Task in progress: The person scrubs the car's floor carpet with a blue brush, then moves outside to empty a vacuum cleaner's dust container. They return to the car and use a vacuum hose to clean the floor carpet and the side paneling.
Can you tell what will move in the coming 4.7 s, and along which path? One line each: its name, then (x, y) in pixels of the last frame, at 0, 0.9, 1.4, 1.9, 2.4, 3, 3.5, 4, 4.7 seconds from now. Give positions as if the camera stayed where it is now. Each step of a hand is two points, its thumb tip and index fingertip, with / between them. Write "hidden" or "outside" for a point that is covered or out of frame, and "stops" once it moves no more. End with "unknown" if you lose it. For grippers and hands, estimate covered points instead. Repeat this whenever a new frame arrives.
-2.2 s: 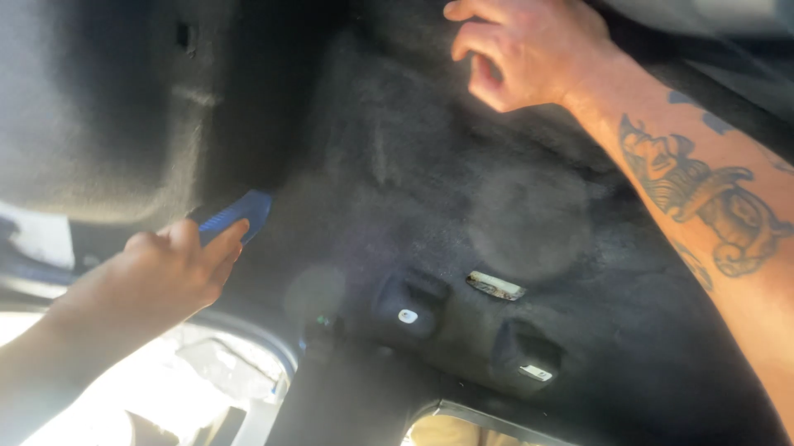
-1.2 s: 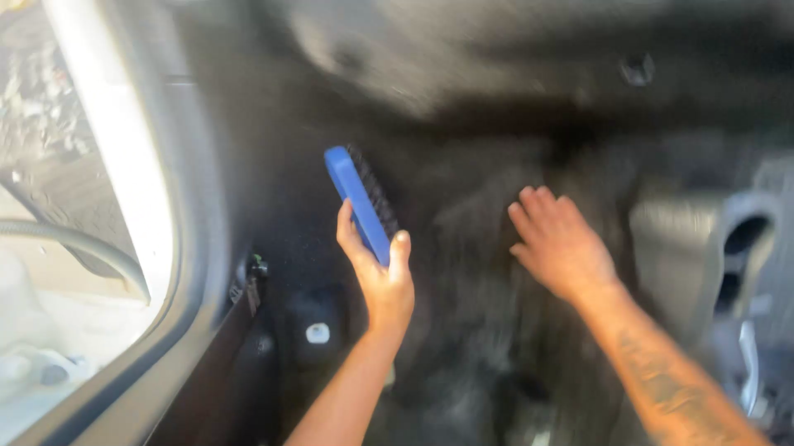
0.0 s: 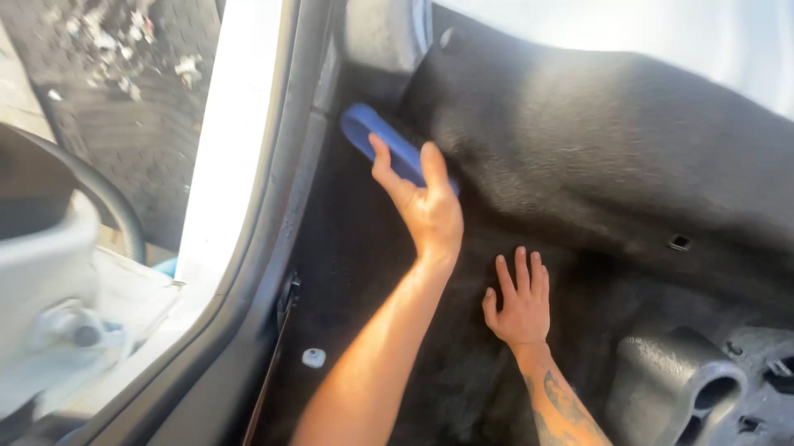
blue scrub brush: (395, 150) (383, 236) (352, 162) (343, 205) (304, 261) (362, 166) (352, 257) (367, 266) (360, 286)
left hand: (438, 151)/(380, 139) (412, 260)/(387, 228) (335, 166)/(367, 154) (321, 217)/(352, 221) (295, 245)/(306, 231) (345, 184)/(356, 167) (333, 282)/(356, 280) (348, 289)/(372, 280) (349, 293)/(375, 291)
right hand: (491, 289)/(498, 255) (480, 277)/(490, 242) (481, 280)/(493, 247) (483, 277)/(497, 246) (453, 280)/(462, 279) (337, 344)/(370, 322) (339, 342)/(372, 318) stops

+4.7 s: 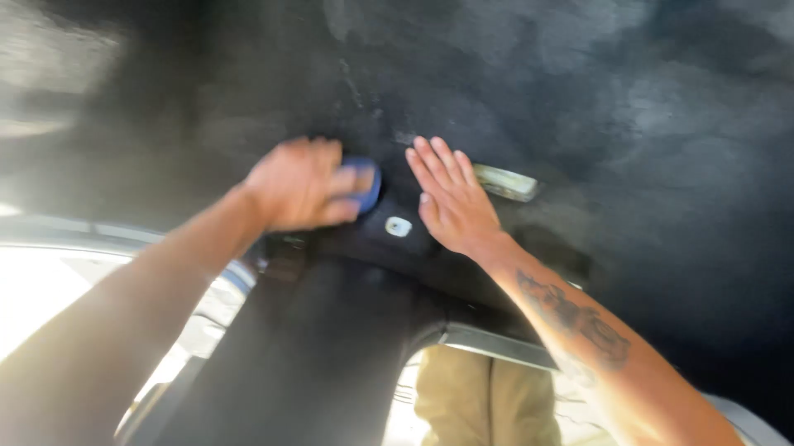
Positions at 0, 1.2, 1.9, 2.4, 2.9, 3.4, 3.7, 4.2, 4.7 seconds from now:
blue scrub brush: (347, 185) hidden outside outside outside (308, 48) (463, 100) (336, 95) (378, 174)
right hand: (423, 202)/(405, 158) (420, 200)/(401, 153) (412, 208)/(396, 159) (567, 111)/(579, 47) (664, 26)/outside (638, 27)/outside (624, 136)/(625, 80) (632, 184)/(664, 137) (631, 179)/(646, 134)

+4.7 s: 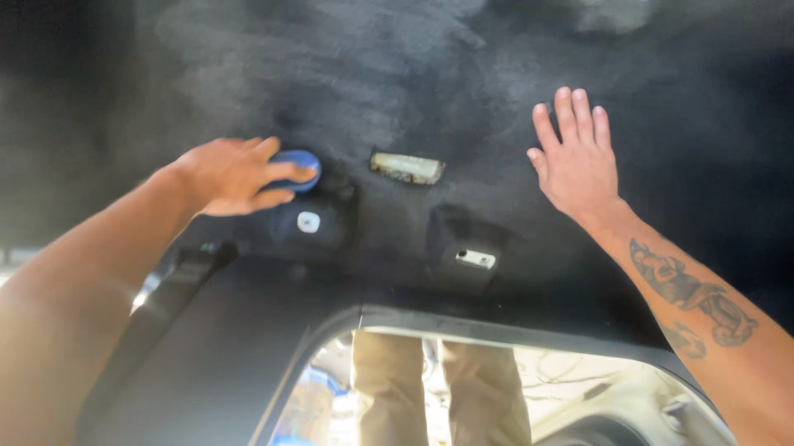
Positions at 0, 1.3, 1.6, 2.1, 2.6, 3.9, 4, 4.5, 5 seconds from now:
blue scrub brush: (285, 171) (557, 183) (331, 69) (371, 87) (552, 52) (450, 166) (458, 179) (349, 346) (277, 411)
left hand: (301, 200)/(315, 183) (554, 178)/(577, 163) (419, 101)/(416, 68) (480, 110)/(461, 132) (571, 108)/(619, 73) (481, 215)/(421, 175) (455, 242)/(412, 195) outside outside
right hand: (532, 156)/(539, 113) (668, 151)/(692, 114) (730, 209)/(734, 177) (714, 216)/(773, 178) (689, 210)/(752, 170) (596, 241)/(578, 185) (577, 253)/(553, 188) outside outside

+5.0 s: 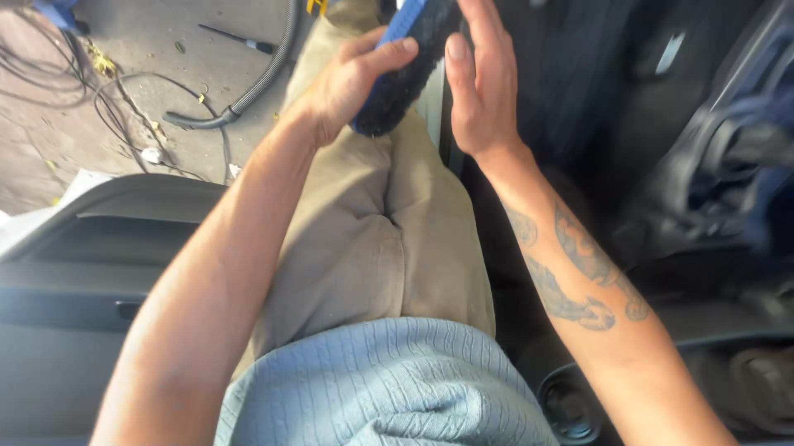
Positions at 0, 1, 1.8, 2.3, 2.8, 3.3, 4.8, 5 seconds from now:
blue scrub brush: (403, 64) outside outside outside outside outside hidden hidden
left hand: (401, 46)/(418, 56) outside outside outside outside outside (200, 82)/(228, 94) (205, 82)/(210, 80)
right hand: (450, 45)/outside outside outside outside outside outside (140, 64)/(124, 73) (152, 59)/(140, 65)

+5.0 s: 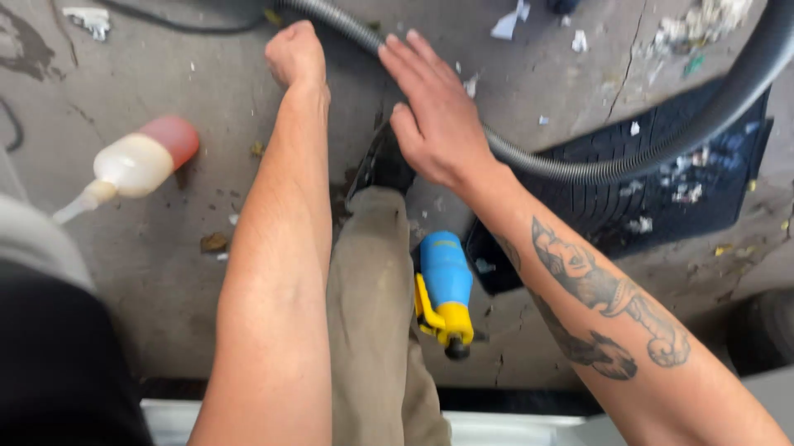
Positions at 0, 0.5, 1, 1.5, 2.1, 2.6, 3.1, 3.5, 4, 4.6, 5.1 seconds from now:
left hand: (310, 30)/(312, 29) (363, 22)/(334, 0) unknown
right hand: (401, 113)/(384, 52) (428, 111)/(424, 41) unknown

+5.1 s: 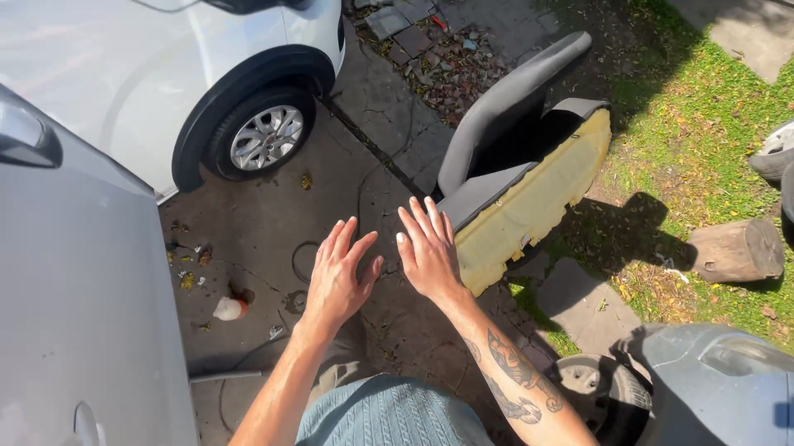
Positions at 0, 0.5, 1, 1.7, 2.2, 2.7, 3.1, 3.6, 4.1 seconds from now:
left hand: (380, 259)/(374, 234) (385, 47)/(386, 27) outside outside outside outside outside outside outside
right hand: (400, 236)/(400, 211) (419, 37)/(426, 31) outside outside outside outside outside outside outside

